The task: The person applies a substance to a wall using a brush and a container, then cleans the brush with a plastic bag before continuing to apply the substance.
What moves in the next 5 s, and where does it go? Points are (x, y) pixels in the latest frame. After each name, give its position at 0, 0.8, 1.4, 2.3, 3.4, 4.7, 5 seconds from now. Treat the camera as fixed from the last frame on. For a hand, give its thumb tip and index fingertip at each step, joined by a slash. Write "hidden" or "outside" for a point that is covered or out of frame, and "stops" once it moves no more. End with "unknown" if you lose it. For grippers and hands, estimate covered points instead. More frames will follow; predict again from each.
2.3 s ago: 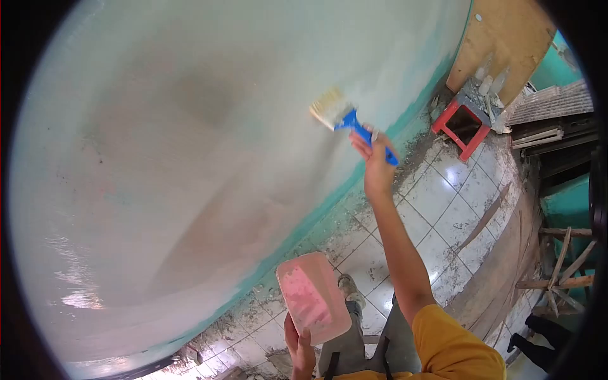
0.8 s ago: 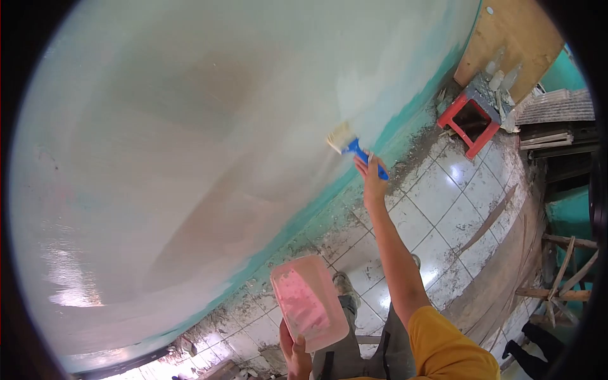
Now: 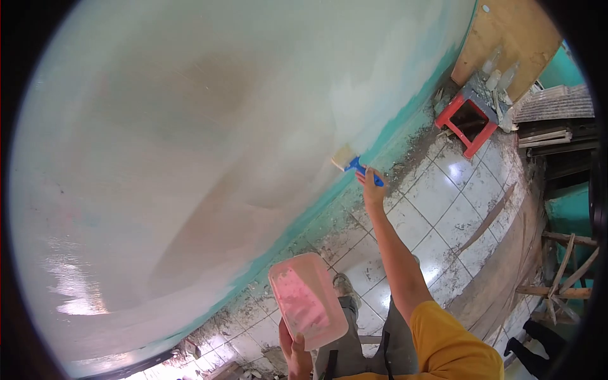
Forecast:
blue-handled paintbrush: (355, 164) (360, 156) (361, 152) (350, 150) hidden (347, 161) (420, 328)
pink plastic container: (308, 301) (312, 301) (317, 305) (282, 310) (240, 321) (236, 304) (281, 288)
left hand: (299, 336)/(292, 309) (304, 339)/(297, 310) (302, 346)/(299, 312) (271, 345)/(265, 317) (228, 357)/(228, 325) (222, 344)/(220, 304) (271, 347)/(250, 291)
right hand: (369, 167)/(362, 165) (375, 156)/(367, 155) (379, 155)/(371, 152) (371, 148)/(360, 147) unknown

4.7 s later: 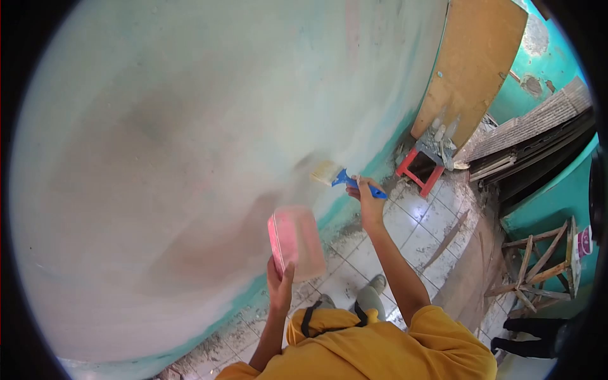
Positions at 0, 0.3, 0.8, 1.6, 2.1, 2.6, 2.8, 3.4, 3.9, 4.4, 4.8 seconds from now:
blue-handled paintbrush: (345, 179) (368, 199) (393, 197) (391, 167) (363, 160) (347, 176) (351, 143) (349, 181) (343, 184) (348, 162) (343, 199)
pink plastic container: (296, 243) (324, 223) (368, 205) (358, 198) (354, 216) (332, 237) (332, 245) (330, 251) (326, 254) stops
left hand: (289, 264)/(280, 253) (323, 244)/(305, 234) (377, 220)/(347, 218) (363, 210)/(344, 211) (355, 229)/(344, 230) (332, 250)/(317, 248) (328, 259)/(318, 256) (327, 263)/(318, 262) (325, 265)/(315, 265) stops
right hand: (361, 177)/(353, 179) (381, 188)/(377, 193) (393, 188)/(400, 194) (398, 150)/(396, 161) (376, 162)/(369, 163) (357, 176)/(351, 176) (367, 147)/(359, 144) (358, 182)/(352, 182) (354, 188)/(348, 187) (363, 169)/(356, 166) (352, 201)/(347, 201)

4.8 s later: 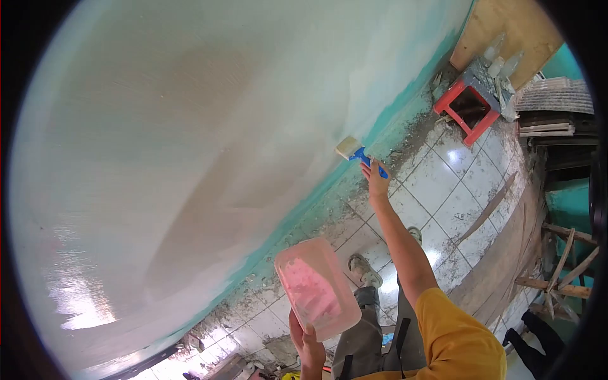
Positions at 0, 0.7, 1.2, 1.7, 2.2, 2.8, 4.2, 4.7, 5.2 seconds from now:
blue-handled paintbrush: (360, 154) (354, 159) (377, 83) (371, 86) (362, 133) (353, 116) (352, 149) (368, 169) (422, 224)
pink plastic container: (317, 288) (315, 298) (319, 291) (330, 285) (321, 287) (304, 293) (314, 302) (328, 270) (367, 225)
left hand: (307, 326)/(300, 300) (308, 332)/(302, 308) (312, 329)/(303, 305) (323, 324)/(311, 298) (312, 326)/(302, 300) (295, 332)/(290, 306) (306, 334)/(298, 310) (319, 305)/(306, 279) (370, 260)/(336, 235)
right hand: (374, 159)/(367, 157) (368, 164)/(362, 164) (411, 106)/(396, 98) (405, 93)/(389, 92) (387, 135)/(375, 134) (384, 130)/(372, 125) (376, 164)/(366, 158) (389, 175)/(380, 172) (447, 214)/(438, 220)

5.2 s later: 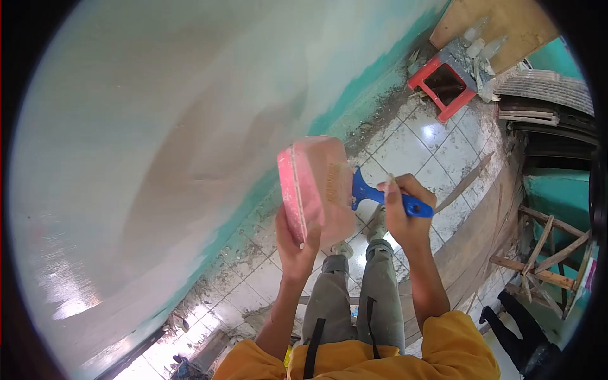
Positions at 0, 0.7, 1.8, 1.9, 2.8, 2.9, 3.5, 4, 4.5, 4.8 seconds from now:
blue-handled paintbrush: (366, 191) (427, 146) (353, 22) (354, 29) (345, 70) (347, 80) (354, 50) outside (359, 49) (351, 6)
pink plastic container: (315, 192) (357, 173) (302, 173) (304, 175) (308, 178) (310, 178) (320, 176) (332, 164) (324, 175) (319, 181)
left hand: (317, 226)/(287, 202) (367, 201)/(325, 187) (299, 200)/(280, 190) (301, 201)/(282, 191) (306, 206)/(285, 195) (308, 207)/(286, 197) (319, 202)/(296, 194) (333, 190)/(310, 181) (321, 202)/(302, 193) (314, 209)/(297, 198)
right hand: (391, 182)/(384, 188) (451, 127)/(441, 141) (386, 34)/(370, 34) (388, 42)/(373, 39) (370, 72)/(357, 71) (367, 81)/(355, 81) (380, 57)/(367, 56) outside (382, 51)/(370, 53) (393, 19)/(372, 16)

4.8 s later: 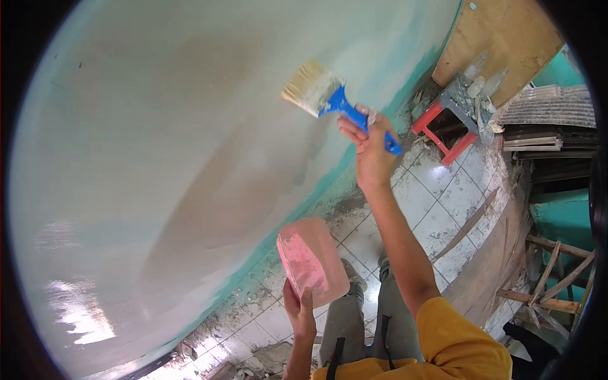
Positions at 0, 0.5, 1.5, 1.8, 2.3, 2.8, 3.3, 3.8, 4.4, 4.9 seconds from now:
blue-handled paintbrush: (336, 101) (333, 158) (330, 155) (332, 180) (328, 175) (329, 164) (320, 166) (313, 162) (250, 146) (303, 192)
pink plastic container: (313, 262) (295, 267) (301, 277) (301, 281) (307, 281) (301, 291) (289, 294) (280, 302) (269, 306) (261, 307)
left hand: (306, 289)/(295, 274) (288, 291)/(281, 278) (295, 299)/(288, 288) (297, 303)/(288, 292) (302, 304)/(294, 293) (296, 313)/(288, 301) (283, 319)/(277, 304) (274, 328)/(268, 311) (263, 331)/(259, 313) (254, 330)/(250, 313)
right hand: (378, 113)/(358, 109) (352, 161)/(343, 160) (354, 166)/(343, 158) (343, 183)/(337, 182) (344, 179)/(335, 174) (351, 173)/(341, 166) (336, 167)/(327, 165) (335, 174)/(325, 166) (298, 170)/(283, 148) (320, 192)/(313, 191)

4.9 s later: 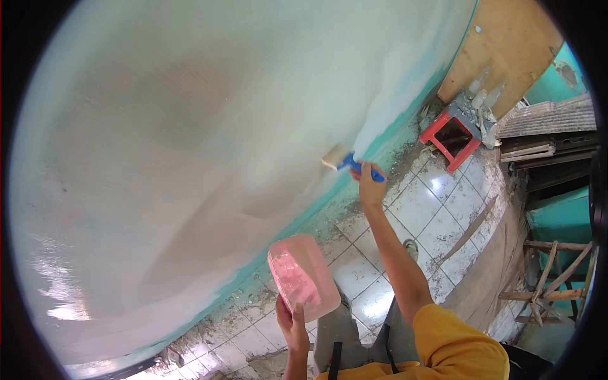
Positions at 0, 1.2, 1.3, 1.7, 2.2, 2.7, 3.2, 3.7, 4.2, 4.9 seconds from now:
blue-handled paintbrush: (350, 161) (352, 153) (346, 164) (343, 178) (335, 197) (387, 213) (528, 169) (538, 173) (542, 143) (542, 101)
pink plastic container: (303, 278) (313, 278) (313, 277) (310, 278) (305, 275) (332, 264) (462, 199) (487, 181) (504, 152) (526, 120)
left hand: (297, 304)/(286, 290) (309, 301)/(298, 287) (308, 301)/(297, 288) (304, 300)/(295, 288) (300, 298)/(290, 286) (325, 293)/(315, 278) (463, 240)/(434, 225) (504, 223)/(450, 203) (522, 181)/(473, 171) (544, 142)/(510, 139)
right hand: (367, 161)/(358, 162) (373, 164)/(361, 159) (364, 173)/(354, 169) (355, 181)/(348, 179) (345, 201)/(340, 198) (406, 216)/(400, 218) (541, 151)/(536, 165) (544, 152)/(545, 170) (540, 121)/(545, 138) (548, 89)/(545, 97)

